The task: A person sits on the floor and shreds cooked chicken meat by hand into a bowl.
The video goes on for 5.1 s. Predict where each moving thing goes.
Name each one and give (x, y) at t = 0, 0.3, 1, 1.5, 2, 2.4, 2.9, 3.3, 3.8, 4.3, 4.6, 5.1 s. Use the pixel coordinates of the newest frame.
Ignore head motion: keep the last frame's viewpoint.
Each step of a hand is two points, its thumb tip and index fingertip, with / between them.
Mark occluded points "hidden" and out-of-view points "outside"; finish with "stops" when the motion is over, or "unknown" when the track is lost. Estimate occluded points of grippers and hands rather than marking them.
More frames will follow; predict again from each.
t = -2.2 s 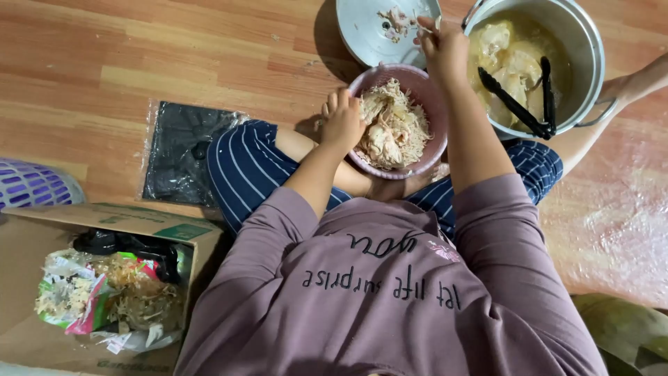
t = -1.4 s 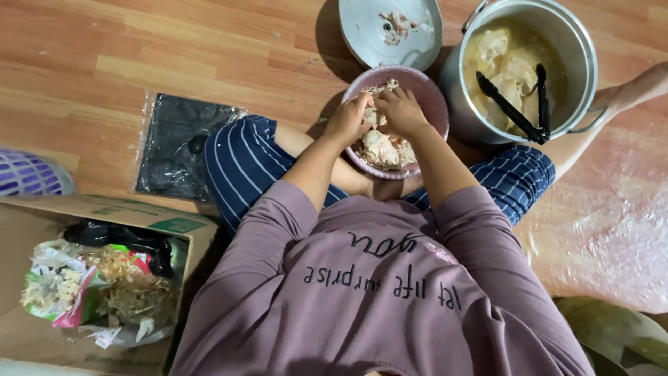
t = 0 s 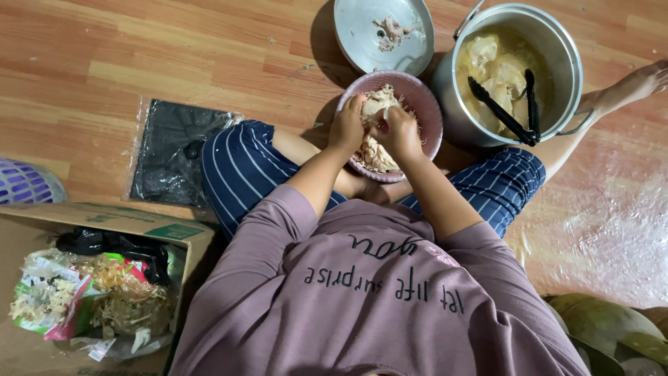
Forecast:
small strip of chicken meat: hidden hidden hidden hidden hidden hidden hidden hidden (393, 149) (389, 128) (386, 135) (381, 128)
left hand: (364, 113)/(364, 106) (363, 114)/(350, 99) (378, 126)/(381, 127) (384, 125)/(383, 130) (370, 119)/(370, 121) (378, 124)/(380, 112) (376, 124)/(381, 113) (381, 130)/(384, 116) (374, 148)/(371, 142) (385, 136)/(384, 122) (375, 133)/(376, 128) (380, 136)/(377, 116)
right hand: (372, 126)/(378, 121) (386, 116)/(386, 115) (392, 121)/(391, 120) (397, 127)/(396, 122) (416, 133)/(418, 131) (388, 97)/(387, 93) (393, 135)/(401, 129) (401, 139)/(405, 129) (393, 154)/(395, 143) (392, 133)/(390, 120) (390, 140)/(394, 131) (385, 139)/(389, 134)

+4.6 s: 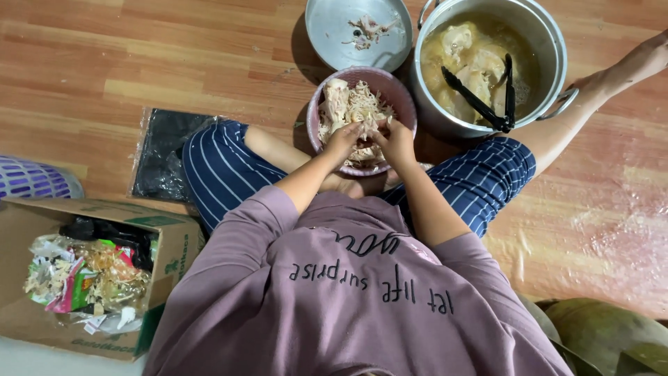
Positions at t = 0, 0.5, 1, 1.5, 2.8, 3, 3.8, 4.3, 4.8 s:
left hand: (359, 130)/(361, 125) (361, 133)/(357, 113) (356, 125)/(347, 125) (362, 131)/(349, 127) (350, 126)/(347, 124) (354, 126)/(349, 122) (356, 134)/(347, 135) (359, 132)/(351, 123) (359, 136)/(355, 125)

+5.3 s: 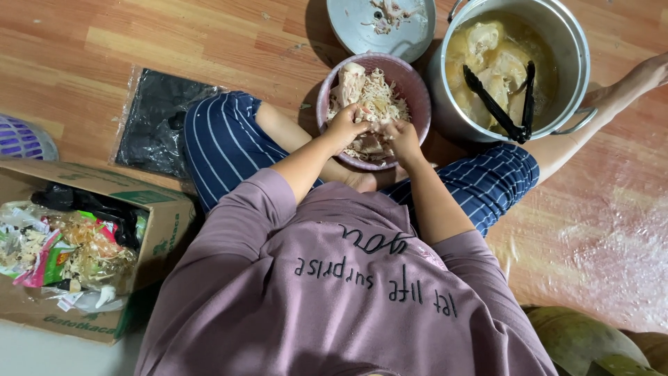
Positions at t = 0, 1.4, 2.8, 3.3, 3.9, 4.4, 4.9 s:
left hand: (372, 128)/(368, 114) (368, 126)/(363, 114) (366, 124)/(366, 119) (367, 123)/(369, 117) (371, 124)/(373, 114) (355, 111)/(355, 109) (367, 111)/(362, 107)
right hand: (389, 127)/(383, 131) (379, 124)/(382, 123) (391, 122)/(390, 117) (387, 123)/(385, 126) (379, 127)/(381, 123) (364, 137)/(370, 122) (373, 130)/(380, 124)

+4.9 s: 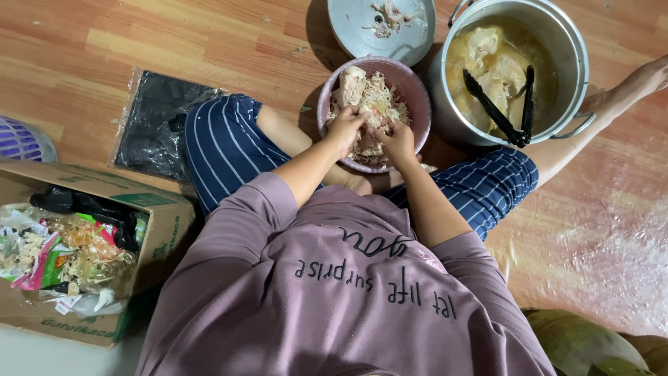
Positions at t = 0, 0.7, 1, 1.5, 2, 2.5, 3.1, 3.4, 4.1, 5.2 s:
large cooked chicken piece: hidden hidden hidden hidden hidden hidden (353, 129) (359, 126) (361, 116) (362, 125)
left hand: (367, 113)/(363, 109) (373, 124)/(371, 119) (371, 119)/(372, 116) (375, 124)/(372, 117) (373, 123)/(373, 119) (366, 127)/(371, 118) (342, 105)/(339, 103) (357, 117)/(353, 110) (367, 109)/(353, 103) (370, 110)/(354, 114)
right hand: (373, 132)/(381, 126) (380, 131)/(384, 125) (393, 121)/(390, 119) (394, 125)/(390, 118) (395, 126)/(390, 118) (379, 130)/(379, 121) (359, 155)/(372, 130) (359, 151)/(377, 136) (362, 135)/(369, 124) (372, 134)/(374, 130)

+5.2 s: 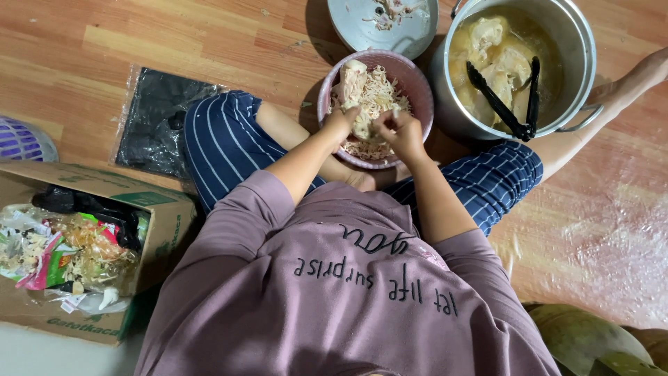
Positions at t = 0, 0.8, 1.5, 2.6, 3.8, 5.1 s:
large cooked chicken piece: (362, 121) (362, 118) (355, 117) (361, 107) (369, 115) (376, 119)
left hand: (370, 107)/(354, 111) (363, 104)/(349, 109) (355, 104)/(347, 110) (370, 103)/(347, 96) (367, 111)/(361, 91) (386, 139)/(369, 97)
right hand: (372, 130)/(374, 127) (382, 127)/(384, 125) (365, 138)/(369, 134) (378, 129)/(384, 123) outside (380, 119)/(381, 111)

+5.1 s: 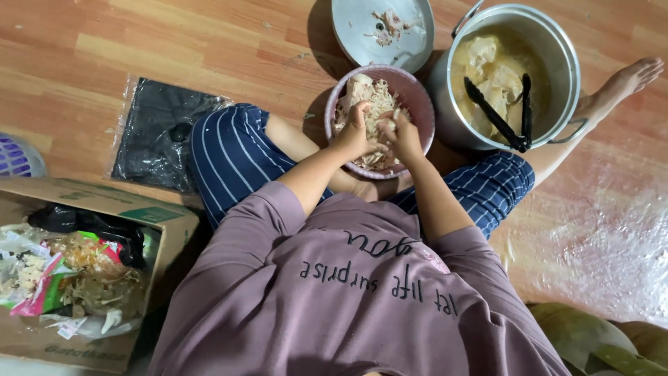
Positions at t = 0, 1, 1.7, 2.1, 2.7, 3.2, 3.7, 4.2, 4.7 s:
large cooked chicken piece: (374, 127) (368, 113) (367, 124) (363, 120) (358, 116) (357, 110) (369, 111) (373, 110) (365, 106)
left hand: (383, 146)/(366, 106) (360, 119)/(359, 122) (365, 112)/(363, 132) (356, 110)/(365, 127) (348, 107)/(365, 125) (350, 103)/(369, 102) (369, 131)/(363, 114) (383, 128)/(372, 119) (363, 120)/(360, 105)
right hand: (377, 127)/(379, 120) (433, 105)/(422, 112) (388, 119)/(392, 120) (380, 118)/(381, 120) (379, 116)/(380, 113) (432, 71)/(429, 75) (372, 124)/(380, 98) (400, 111)/(402, 110) (401, 131)/(421, 119)

